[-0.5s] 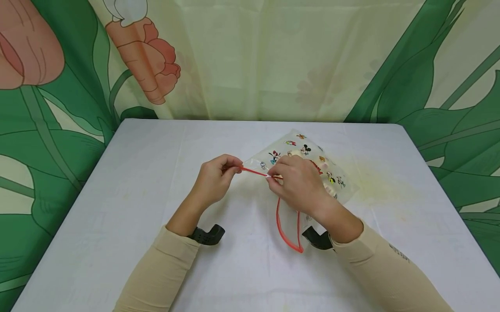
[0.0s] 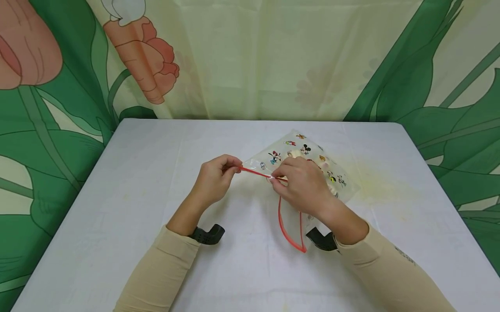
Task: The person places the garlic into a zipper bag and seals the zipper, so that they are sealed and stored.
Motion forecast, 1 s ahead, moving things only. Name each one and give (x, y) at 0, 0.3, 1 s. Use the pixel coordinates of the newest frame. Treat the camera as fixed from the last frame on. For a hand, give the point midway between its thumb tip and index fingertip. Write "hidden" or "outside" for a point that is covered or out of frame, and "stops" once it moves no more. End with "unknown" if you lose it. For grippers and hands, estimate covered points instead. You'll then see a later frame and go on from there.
right hand: (276, 179) (280, 181) (287, 187)

